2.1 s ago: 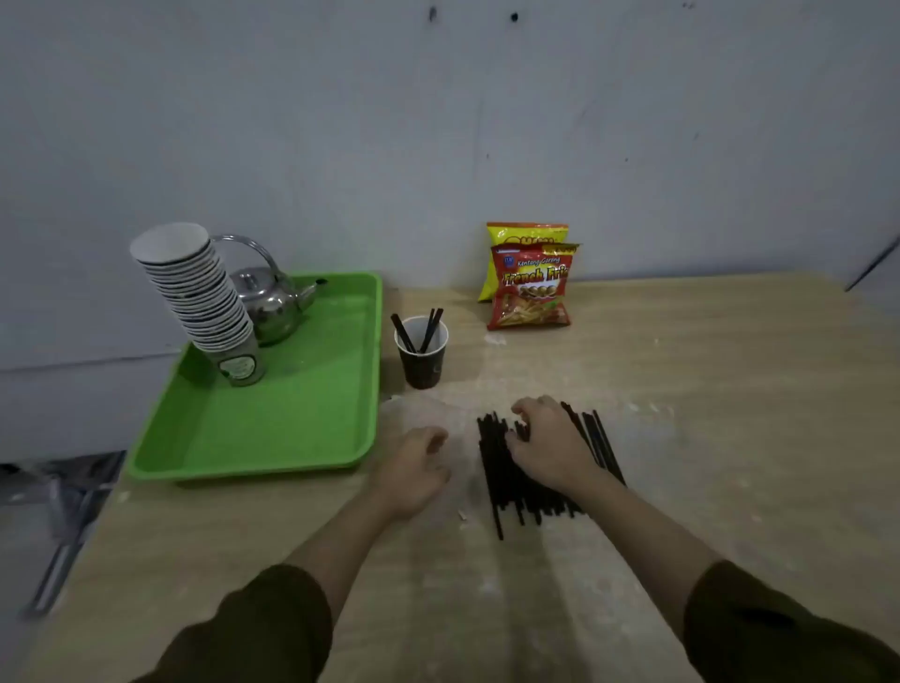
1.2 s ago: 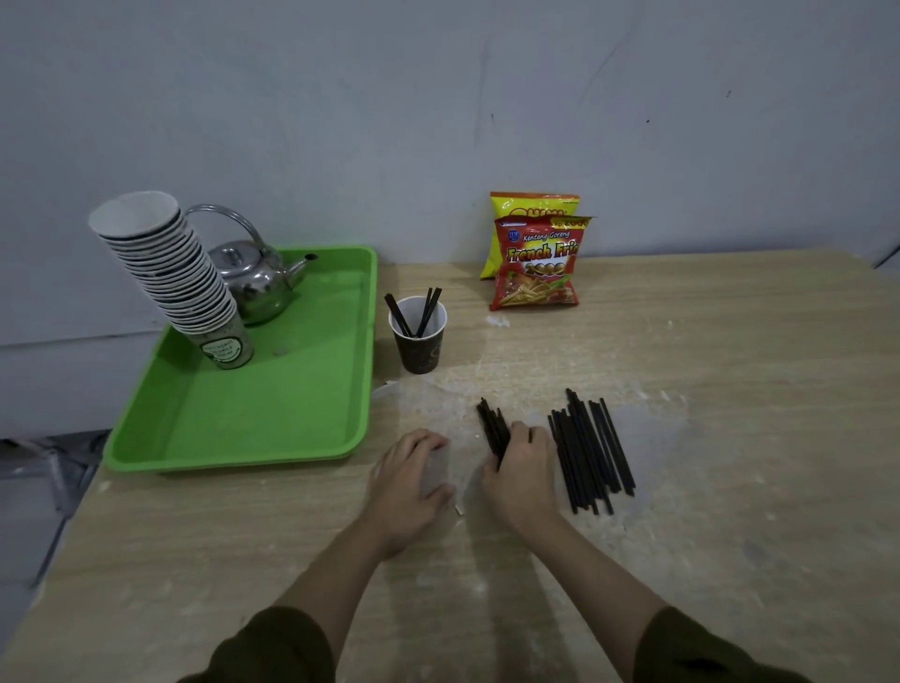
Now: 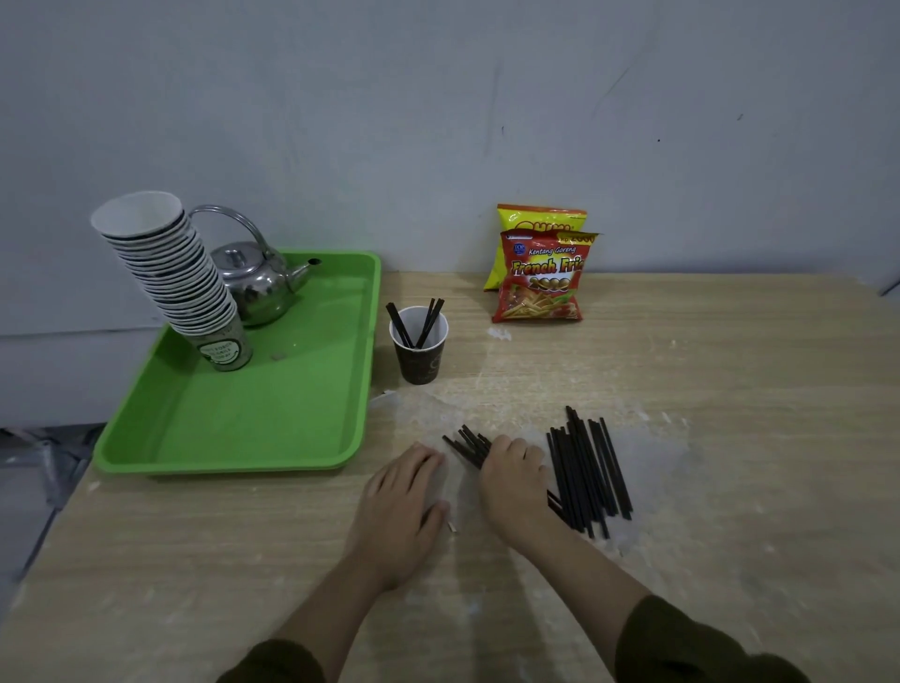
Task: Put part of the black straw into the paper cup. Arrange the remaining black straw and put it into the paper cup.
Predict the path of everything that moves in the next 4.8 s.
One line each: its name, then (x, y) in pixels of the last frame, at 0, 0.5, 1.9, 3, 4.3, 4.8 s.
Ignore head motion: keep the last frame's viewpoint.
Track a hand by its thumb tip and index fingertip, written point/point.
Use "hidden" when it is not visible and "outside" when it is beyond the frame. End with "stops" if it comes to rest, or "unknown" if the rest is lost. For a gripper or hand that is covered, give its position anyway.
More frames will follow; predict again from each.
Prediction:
bunch of black straws: (499, 469) (525, 432) (460, 287) (428, 319) stops
bunch of black straws: (589, 472) (589, 472) (589, 472) (591, 467) (609, 452) (598, 455)
left hand: (444, 494)/(442, 448) (441, 500)/(439, 456) (444, 501)/(440, 455) (511, 468)/(521, 447) (498, 489)/(497, 458) (498, 491)/(496, 458)
right hand: (487, 491)/(499, 478) (508, 418)/(499, 416) (461, 246)/(443, 285) (581, 409)/(570, 402) (587, 461)/(583, 459) (590, 472)/(577, 484)

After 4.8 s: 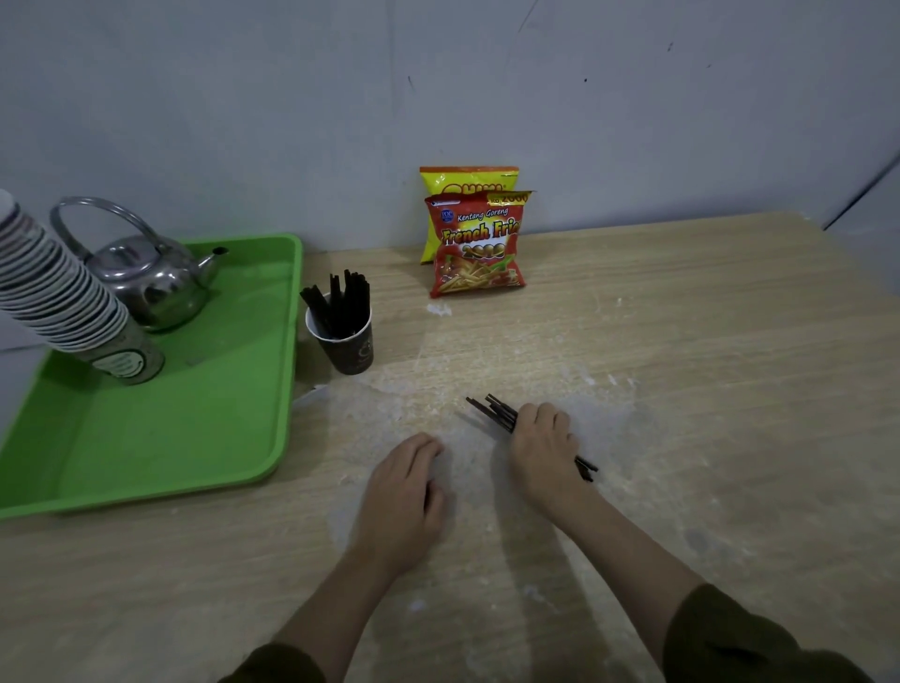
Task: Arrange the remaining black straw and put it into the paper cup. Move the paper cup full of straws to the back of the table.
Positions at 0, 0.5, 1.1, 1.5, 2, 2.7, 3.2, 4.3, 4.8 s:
bunch of black straws: (532, 435) (517, 410) (461, 415) (458, 416) (435, 425) (396, 407) (294, 265) hidden hidden
left hand: (437, 481)/(438, 444) (433, 466)/(441, 434) (468, 407)/(485, 365) (468, 416)/(459, 342) (447, 399)/(450, 398) (389, 366)/(403, 385) (295, 234)/(314, 249) (335, 350)/(317, 292) (316, 354)/(301, 293)
right hand: (536, 447)/(524, 460) (517, 406)/(514, 398) (436, 409)/(428, 393) (438, 429)/(428, 426) (441, 421)/(412, 414) (390, 434)/(388, 423) (385, 430)/(393, 375) (354, 336)/(366, 274) (350, 355)/(359, 292)

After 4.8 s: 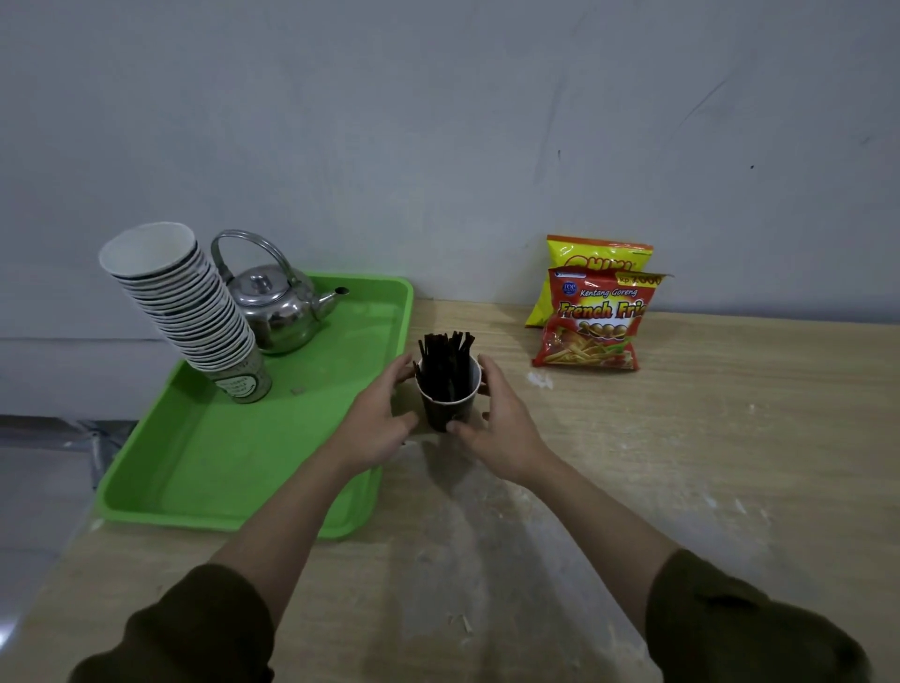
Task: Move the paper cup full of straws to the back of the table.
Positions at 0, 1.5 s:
dark paper cup: (449, 400) (464, 306)
left hand: (416, 415)/(412, 349) (442, 324)/(451, 285)
right hand: (450, 423)/(469, 357) (456, 326)/(479, 288)

